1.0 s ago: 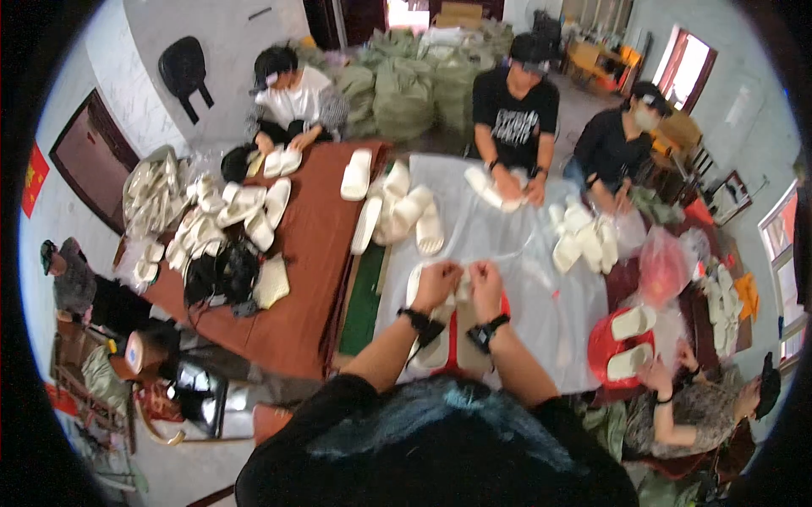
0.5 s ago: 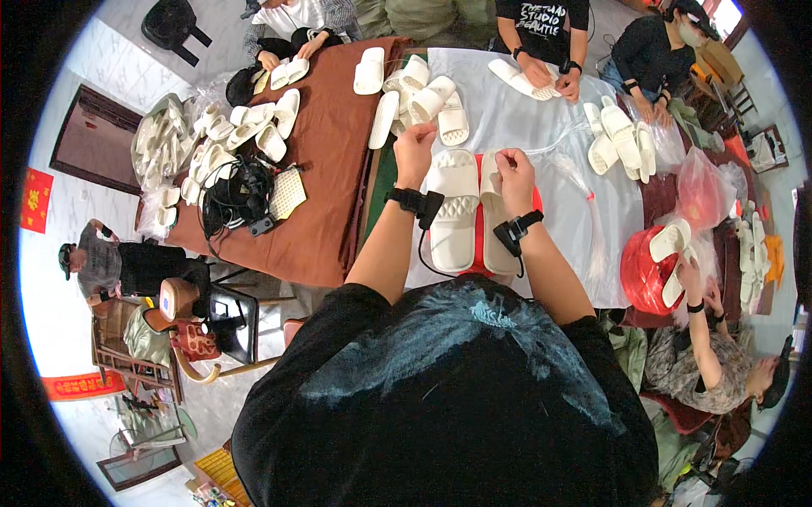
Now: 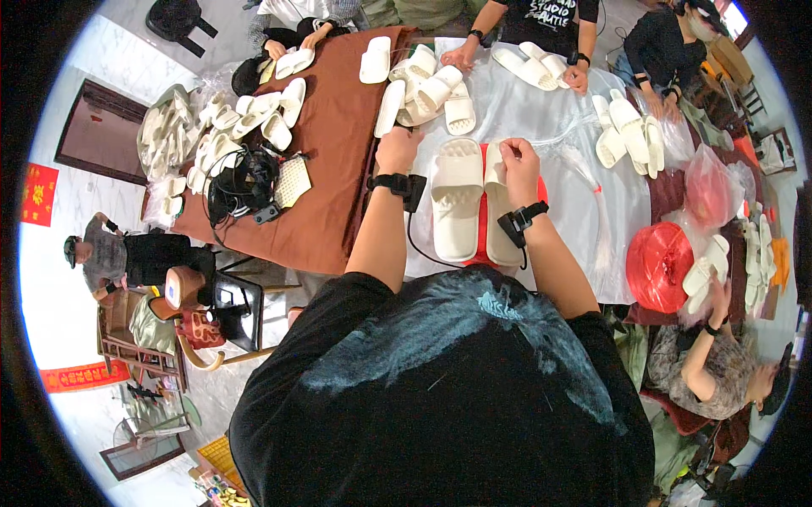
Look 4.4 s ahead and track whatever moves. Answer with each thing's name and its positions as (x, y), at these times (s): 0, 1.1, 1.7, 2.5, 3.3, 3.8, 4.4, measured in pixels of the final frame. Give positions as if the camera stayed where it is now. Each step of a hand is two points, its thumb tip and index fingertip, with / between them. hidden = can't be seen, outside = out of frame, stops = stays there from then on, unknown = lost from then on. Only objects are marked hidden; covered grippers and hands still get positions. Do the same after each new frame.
left hand: (423, 134)/(411, 138) (489, 141)/(488, 140) (491, 145)/(489, 146) stops

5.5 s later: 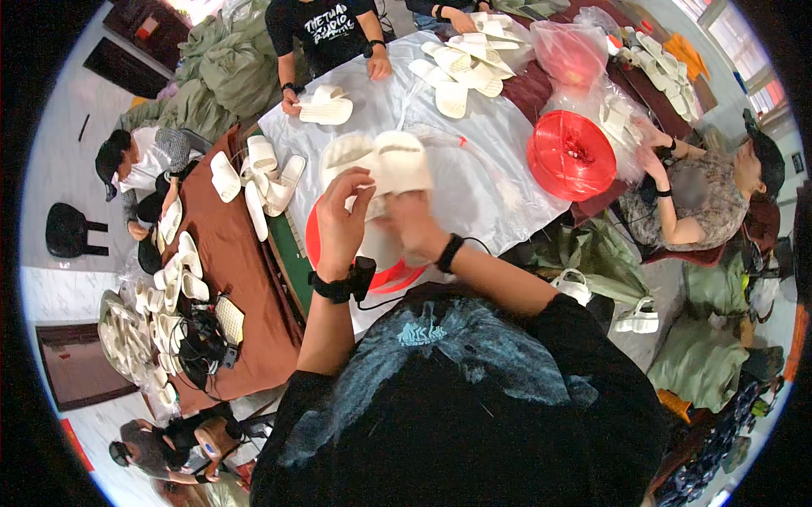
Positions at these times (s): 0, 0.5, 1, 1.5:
pair of cream slippers: (378, 171) (573, 162) stops
left hand: (367, 188)/(368, 180) (391, 245)/(386, 244) (360, 277)/(352, 283) (269, 294)/(282, 298)
right hand: (378, 228)/(381, 214) (569, 148)/(573, 138) (436, 160)/(433, 141) (400, 206)/(395, 181)

